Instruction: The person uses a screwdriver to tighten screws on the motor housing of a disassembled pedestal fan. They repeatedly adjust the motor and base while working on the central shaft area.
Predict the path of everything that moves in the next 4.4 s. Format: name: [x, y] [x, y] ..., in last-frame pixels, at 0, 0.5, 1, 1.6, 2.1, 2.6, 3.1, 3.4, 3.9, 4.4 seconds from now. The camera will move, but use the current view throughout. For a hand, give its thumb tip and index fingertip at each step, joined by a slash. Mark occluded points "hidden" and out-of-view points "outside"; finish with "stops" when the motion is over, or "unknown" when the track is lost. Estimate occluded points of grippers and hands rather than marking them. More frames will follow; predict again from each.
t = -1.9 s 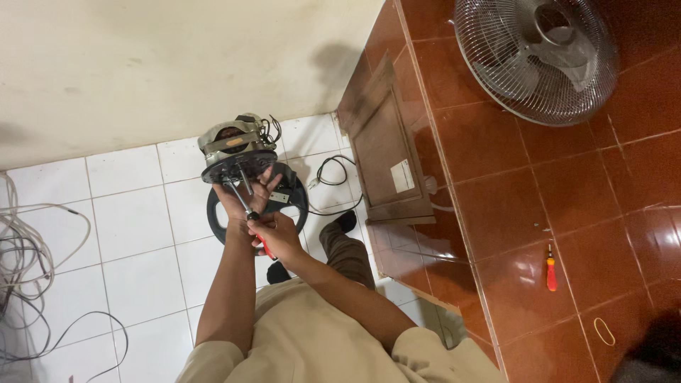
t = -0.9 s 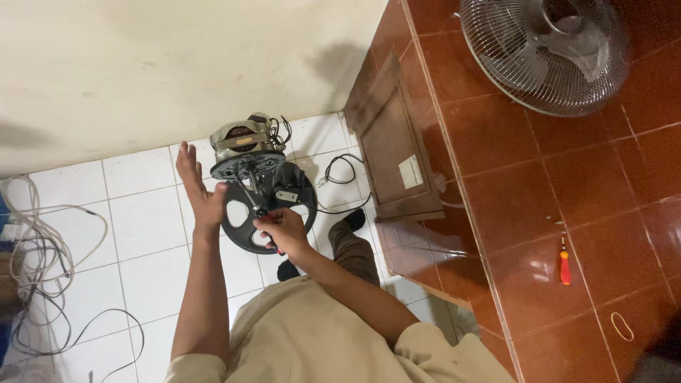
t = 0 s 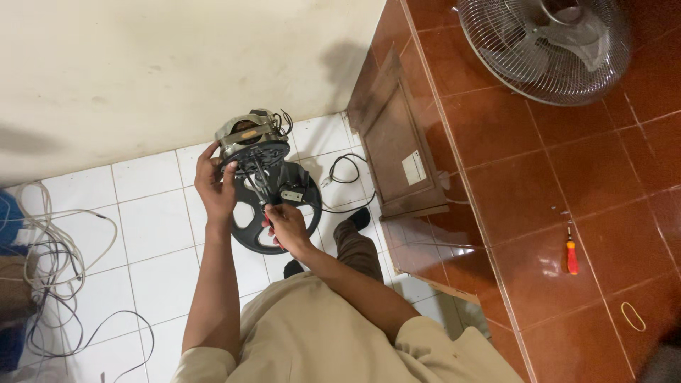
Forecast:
left hand: [233, 161]/[226, 164] [235, 164]/[227, 163] [236, 165]/[228, 164] [236, 165]/[228, 164] [244, 177]/[227, 167] [246, 176]/[234, 175] stops
right hand: [266, 207]/[268, 217] [268, 210]/[270, 216] [259, 214]/[268, 216] [278, 191]/[265, 209] [270, 197]/[264, 212] [270, 202]/[272, 215] [270, 216]/[276, 208] [272, 213]/[276, 217] [272, 210]/[274, 215] [279, 201]/[269, 212]

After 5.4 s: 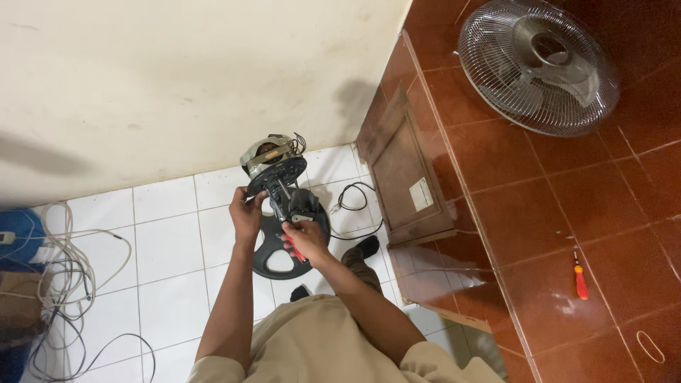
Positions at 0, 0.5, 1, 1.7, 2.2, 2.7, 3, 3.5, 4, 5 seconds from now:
left hand: [264, 191]/[256, 192] [263, 190]/[256, 190] [265, 191]/[258, 191] [264, 200]/[249, 197] [273, 200]/[269, 203] [275, 197]/[266, 197] stops
right hand: [284, 224]/[286, 230] [283, 224]/[284, 229] [281, 225]/[283, 231] [280, 221]/[281, 230] [276, 229]/[283, 233] [281, 220]/[279, 230] [276, 232]/[280, 232] [284, 225]/[285, 229] [281, 236]/[287, 228] [282, 252]/[291, 230]

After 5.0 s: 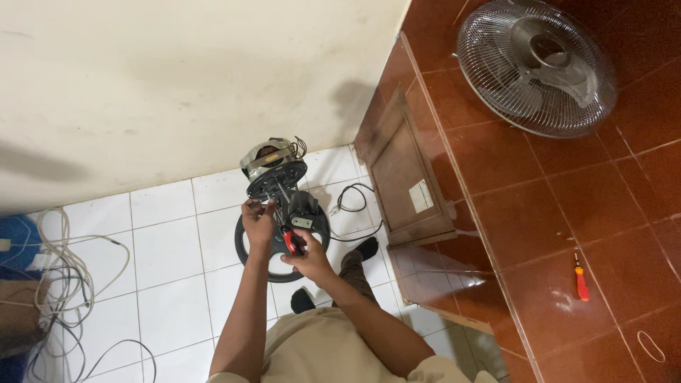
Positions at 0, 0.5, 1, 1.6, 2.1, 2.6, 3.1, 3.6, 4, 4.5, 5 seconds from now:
red and black screwdriver: [286, 231] [289, 229] [288, 227] [287, 230] [289, 225] [286, 225] [288, 226] [290, 227] [293, 226] [295, 223] [298, 224]
left hand: [273, 198]/[263, 200] [267, 199]/[266, 204] [265, 200]/[248, 189] [266, 197]/[257, 187] [258, 196]/[244, 189] [260, 194]/[242, 172] [262, 194]/[244, 175] [270, 192]/[250, 176] stops
right hand: [284, 257]/[292, 234] [285, 242]/[299, 236] [287, 237]/[298, 236] [283, 241]/[296, 235] [286, 235]/[297, 229] [286, 233]/[286, 236] [286, 233]/[289, 235] [293, 229]/[291, 237] [288, 233]/[294, 232] [296, 228]/[302, 224] [303, 219]/[301, 227]

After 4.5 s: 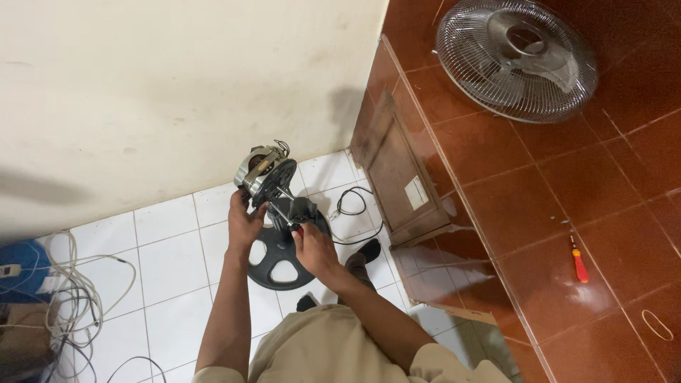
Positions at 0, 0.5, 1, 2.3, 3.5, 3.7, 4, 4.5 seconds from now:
right hand: [295, 232]/[301, 227] [301, 223]/[301, 230] [296, 232]/[304, 226] [299, 224]/[295, 239] [297, 228]/[301, 226] [307, 221]/[300, 227] [299, 227]/[297, 233] [293, 236]/[305, 226]

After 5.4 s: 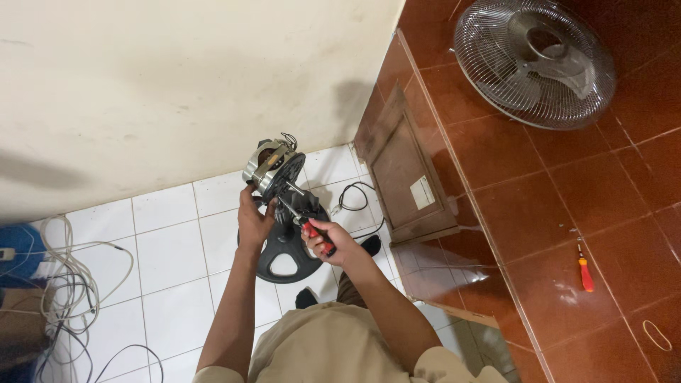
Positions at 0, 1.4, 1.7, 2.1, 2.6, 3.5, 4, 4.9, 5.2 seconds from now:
right hand: [311, 218]/[309, 229] [299, 233]/[303, 231] [299, 232]/[306, 228] [300, 233]/[310, 226] [303, 231]/[305, 234] [302, 226]/[304, 236] [303, 223]/[302, 236] [307, 234]/[310, 240] [298, 235]/[303, 225]

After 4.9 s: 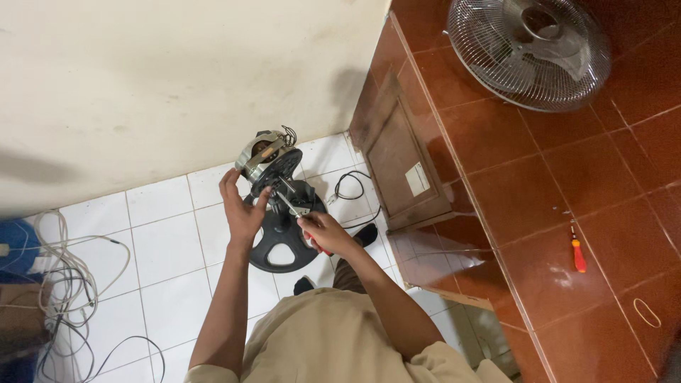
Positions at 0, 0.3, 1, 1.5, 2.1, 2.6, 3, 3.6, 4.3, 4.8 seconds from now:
red and black screwdriver: [299, 217] [294, 213] stops
left hand: [268, 190]/[239, 170] [261, 184]/[239, 171] [260, 182]/[226, 163] [260, 183]/[230, 154] stops
right hand: [300, 221]/[303, 228] [291, 222]/[296, 213] [288, 217]/[295, 209] [288, 218]/[296, 211] [288, 219]/[296, 206] [291, 220]/[297, 201] [289, 218]/[297, 204] [287, 212]/[290, 213] [288, 208]/[286, 213] [291, 203]/[283, 214]

